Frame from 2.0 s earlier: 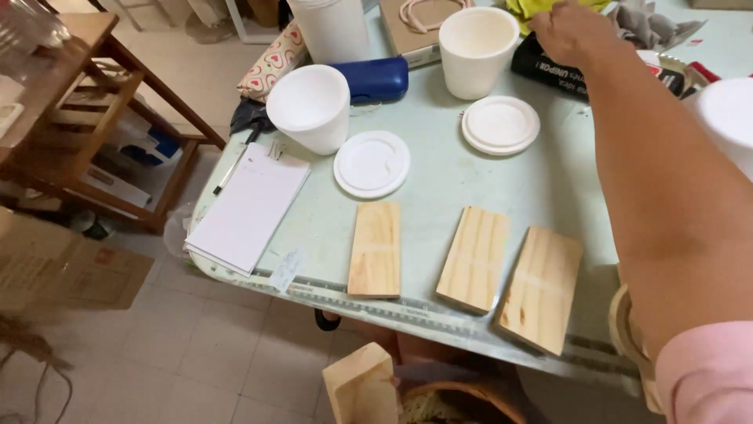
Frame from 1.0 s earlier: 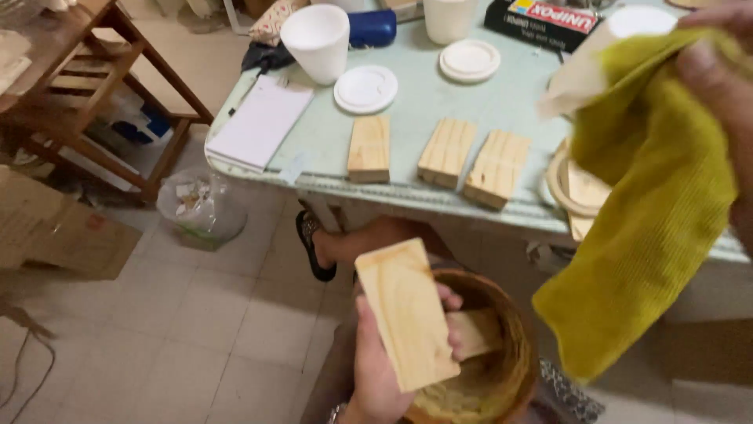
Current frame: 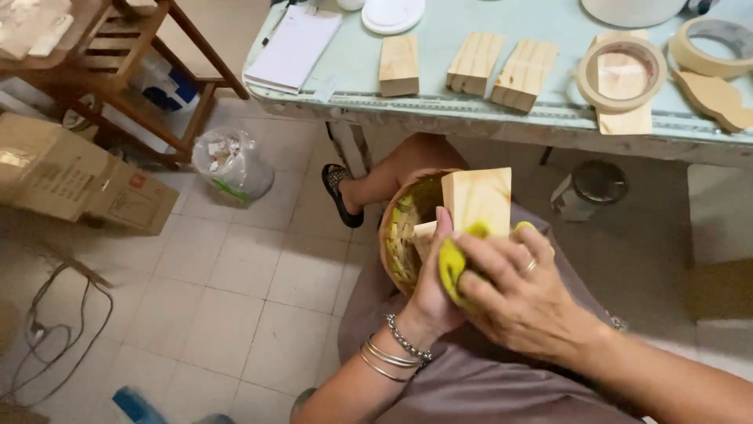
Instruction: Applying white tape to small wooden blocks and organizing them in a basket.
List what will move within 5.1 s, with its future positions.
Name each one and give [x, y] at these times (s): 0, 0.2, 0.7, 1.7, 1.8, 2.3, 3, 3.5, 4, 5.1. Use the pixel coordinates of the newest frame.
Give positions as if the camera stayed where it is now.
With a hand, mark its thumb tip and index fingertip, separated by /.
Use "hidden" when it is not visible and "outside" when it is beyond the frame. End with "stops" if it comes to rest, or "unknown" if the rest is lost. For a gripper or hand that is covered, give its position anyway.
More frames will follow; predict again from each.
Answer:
wedge-shaped wooden block: [479, 218] [502, 207] [466, 225] [415, 201] [409, 203] [445, 192] [394, 204] [390, 203] [380, 202] [394, 182]
yellow-green cloth: [468, 261] [476, 230] [512, 184] [471, 283] [465, 281] [559, 286] [584, 227] [563, 226] [570, 223] outside
round woven basket: [426, 233] [426, 233] [426, 233] [426, 233] [426, 233] [478, 236] [506, 223] [477, 217] [505, 225] [457, 244]
narrow roll of white tape: [620, 73] [620, 73] [620, 73] [620, 73] [620, 73] [620, 73] [620, 73] [620, 73] [620, 73] [600, 73]
left hand: [441, 212]/[505, 221] [448, 216]/[498, 231] [463, 225]/[470, 212] [398, 215]/[430, 230] [389, 214]/[423, 233] [466, 231]/[448, 197] [409, 241]/[404, 213] [400, 233]/[398, 210] [392, 231]/[390, 206] [414, 227]/[397, 192]
right hand: [478, 284]/[489, 270] [479, 245]/[476, 239] [508, 202]/[519, 174] [452, 305]/[465, 243] [448, 294]/[452, 234] [540, 305]/[538, 255] [590, 247]/[556, 217] [570, 239]/[524, 211] [578, 228]/[551, 217] [566, 99]/[587, 66]

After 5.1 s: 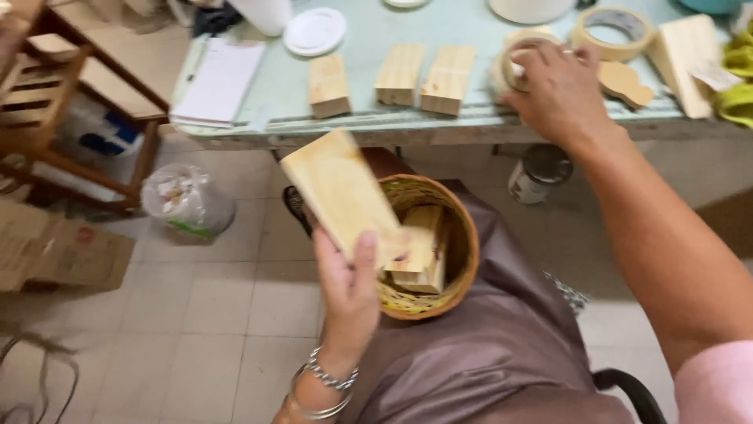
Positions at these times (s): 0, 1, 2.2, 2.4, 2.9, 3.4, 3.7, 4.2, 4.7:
wedge-shaped wooden block: [344, 198] [416, 187] [425, 192] [424, 191] [428, 204] [418, 195] [400, 204] [389, 199] [397, 202]
narrow roll of white tape: [526, 67] [461, 153] hidden hidden hidden hidden [480, 162] [475, 202] [484, 219]
left hand: [368, 240]/[350, 207] [407, 234]/[393, 181] [398, 241]/[402, 198] [397, 240]/[402, 197] [409, 258]/[410, 212] [395, 249]/[397, 230] [394, 239]/[405, 217] [410, 244]/[405, 210] [418, 242]/[413, 230]
right hand: [509, 93]/[522, 60] [459, 192]/[440, 174] [462, 192]/[441, 182] [464, 192]/[440, 180] [469, 183]/[439, 174] [463, 202]/[446, 188] [502, 169]/[499, 106] [468, 237]/[472, 199] [461, 265]/[449, 242]

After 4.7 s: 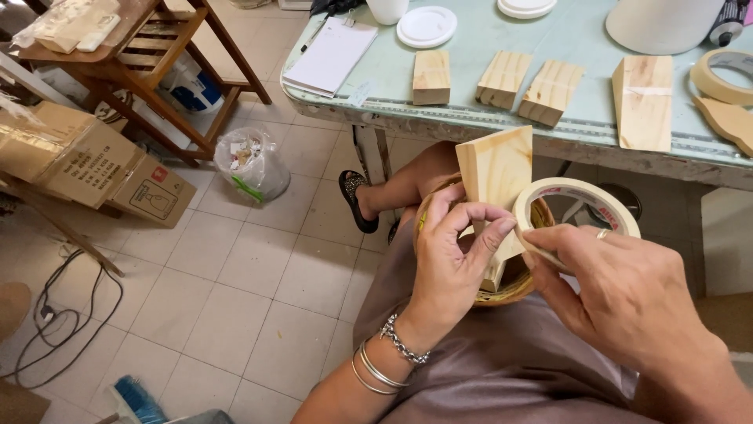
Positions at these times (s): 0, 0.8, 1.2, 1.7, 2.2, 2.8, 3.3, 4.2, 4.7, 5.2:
wedge-shaped wooden block: [497, 188] [498, 188] [506, 199] [537, 214] [552, 209] [540, 215] [528, 212] [532, 238] [512, 328] [512, 320]
narrow roll of white tape: [576, 221] [624, 211] [605, 209] [579, 248] [589, 248] [580, 254] [598, 248] [607, 266] [589, 346] [570, 355]
left hand: [510, 227]/[503, 218] [501, 222]/[494, 217] [500, 227]/[495, 223] [514, 240]/[512, 231] [511, 231]/[505, 215] [513, 232]/[487, 222] [507, 228]/[481, 218] [496, 244]/[484, 231] [480, 325]/[468, 316] [485, 325]/[472, 321]
right hand: [541, 260]/[537, 235] [595, 206]/[599, 177] [599, 211]/[601, 194] [560, 208]/[553, 198] [581, 196]/[573, 192] [571, 208]/[561, 193] [576, 232]/[590, 215] [581, 274]/[594, 260] [598, 375]/[572, 330] [577, 385]/[590, 405]

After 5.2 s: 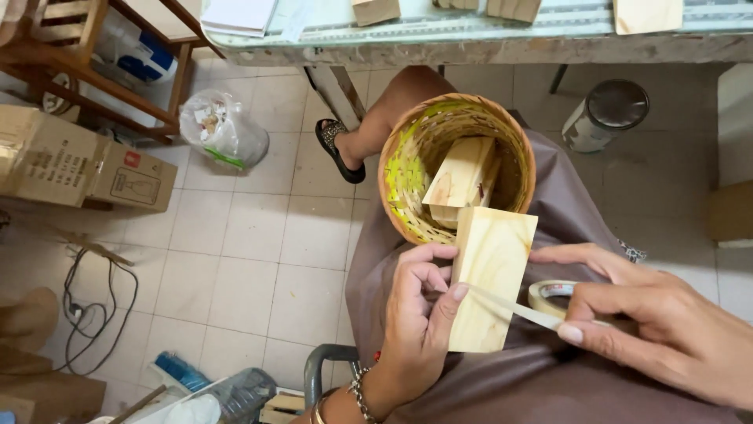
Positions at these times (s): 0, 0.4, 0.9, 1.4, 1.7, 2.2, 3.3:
narrow roll of white tape: [565, 303] [562, 290] [562, 295] [552, 286] stops
left hand: [461, 290]/[445, 287] [457, 297]/[438, 295] [458, 306]/[426, 307] [447, 304]/[414, 293] [445, 303]/[416, 296] [441, 299]/[414, 294] [440, 298]/[420, 295]
right hand: [573, 336]/[591, 354] [565, 317]/[579, 332] [565, 336]/[568, 346] [545, 305]/[565, 320] [542, 296]/[570, 317] [539, 299]/[571, 321] [542, 298]/[572, 325]

